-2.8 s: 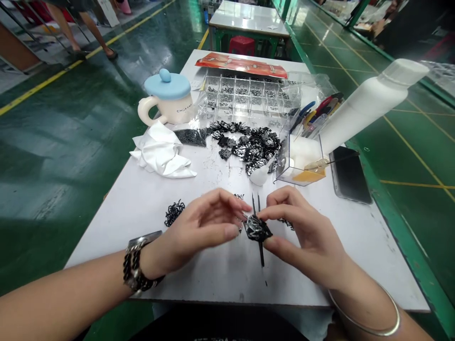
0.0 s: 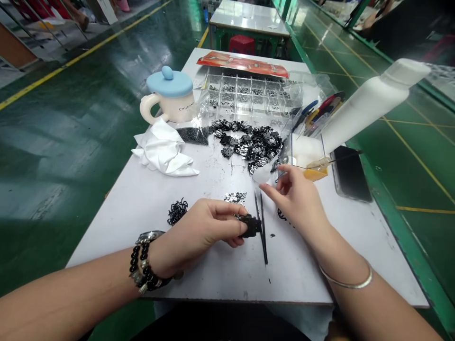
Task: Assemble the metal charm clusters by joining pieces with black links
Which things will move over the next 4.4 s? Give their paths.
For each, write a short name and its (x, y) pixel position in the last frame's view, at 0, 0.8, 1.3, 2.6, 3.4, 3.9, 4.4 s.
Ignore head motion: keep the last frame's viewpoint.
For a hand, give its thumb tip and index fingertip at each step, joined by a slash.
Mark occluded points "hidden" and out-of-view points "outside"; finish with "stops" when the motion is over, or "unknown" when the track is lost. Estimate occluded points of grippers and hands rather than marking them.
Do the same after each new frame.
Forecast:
small white glue bottle with nozzle: (263, 174) (336, 186) (305, 217) (311, 232) (265, 176) stops
thin dark stick tool: (337, 159) (337, 159) (337, 159) (337, 159) (337, 159) (349, 154) hidden
right hand: (263, 184)/(277, 170) (347, 181)/(339, 190) (304, 219)/(315, 224) (289, 242)/(300, 225) (283, 181)/(298, 181) (341, 155)/(356, 145) unknown

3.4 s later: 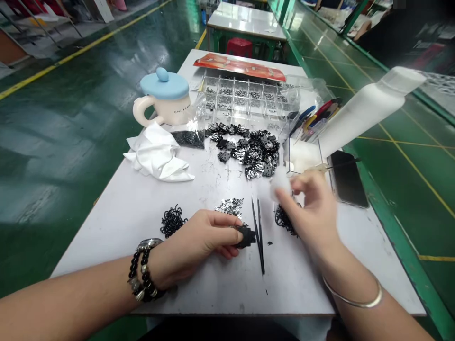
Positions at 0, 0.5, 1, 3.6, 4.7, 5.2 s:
thin dark stick tool: (337, 165) (348, 162) hidden (308, 256) (308, 244) (323, 203)
right hand: (281, 189)/(296, 189) (339, 163)/(354, 153) unknown

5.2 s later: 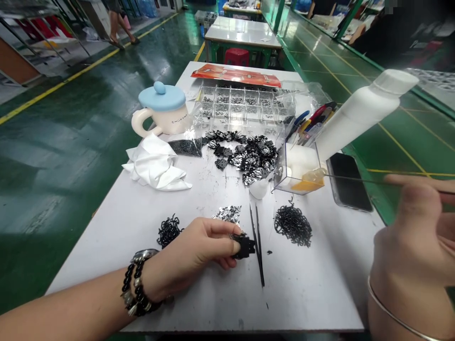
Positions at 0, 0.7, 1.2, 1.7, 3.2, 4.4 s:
black and silver metal charm: (243, 246) (243, 247) (244, 253) (246, 263) (246, 254) (263, 296)
thin dark stick tool: (319, 212) (333, 171) stops
left hand: (244, 249)/(243, 241) (245, 249)/(244, 244) (242, 260)/(248, 251) (236, 264)/(255, 251) (249, 260)/(250, 248) (244, 302)/(256, 302)

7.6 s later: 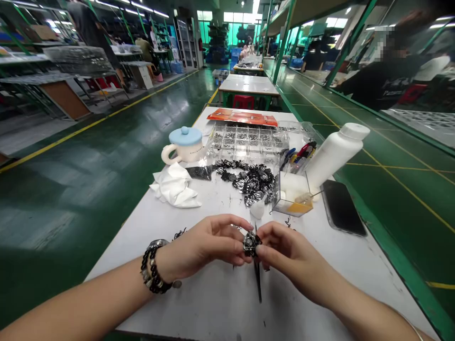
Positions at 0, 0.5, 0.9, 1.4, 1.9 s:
black and silver metal charm: (250, 243) (245, 257) (244, 257) (244, 260) (247, 264)
small white glue bottle with nozzle: (257, 210) (257, 210) (258, 207) (290, 212) (299, 242)
left hand: (247, 251)/(250, 233) (246, 264)/(236, 249) (250, 269)/(246, 247) (249, 274)/(242, 252) (249, 278)/(244, 255)
right hand: (257, 246)/(256, 245) (252, 239)/(263, 248) (259, 215)/(264, 208) (295, 202)/(289, 211) (300, 244)/(300, 244)

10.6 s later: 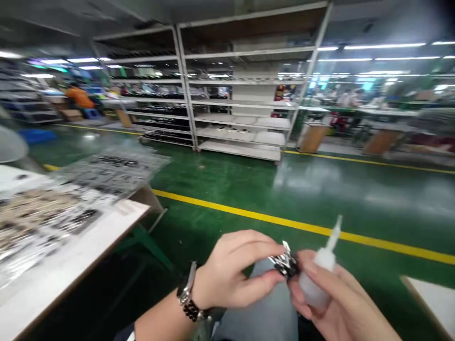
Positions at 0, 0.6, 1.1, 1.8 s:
black and silver metal charm: (285, 262) (296, 166) (228, 43) (143, 15)
small white glue bottle with nozzle: (320, 273) (316, 166) (246, 33) (158, 16)
left hand: (284, 277)/(291, 255) (294, 175)/(294, 165) (220, 55)/(222, 44) (141, 15)/(142, 13)
right hand: (304, 265)/(297, 270) (302, 163)/(296, 164) (230, 24)/(229, 48) (142, 5)/(146, 24)

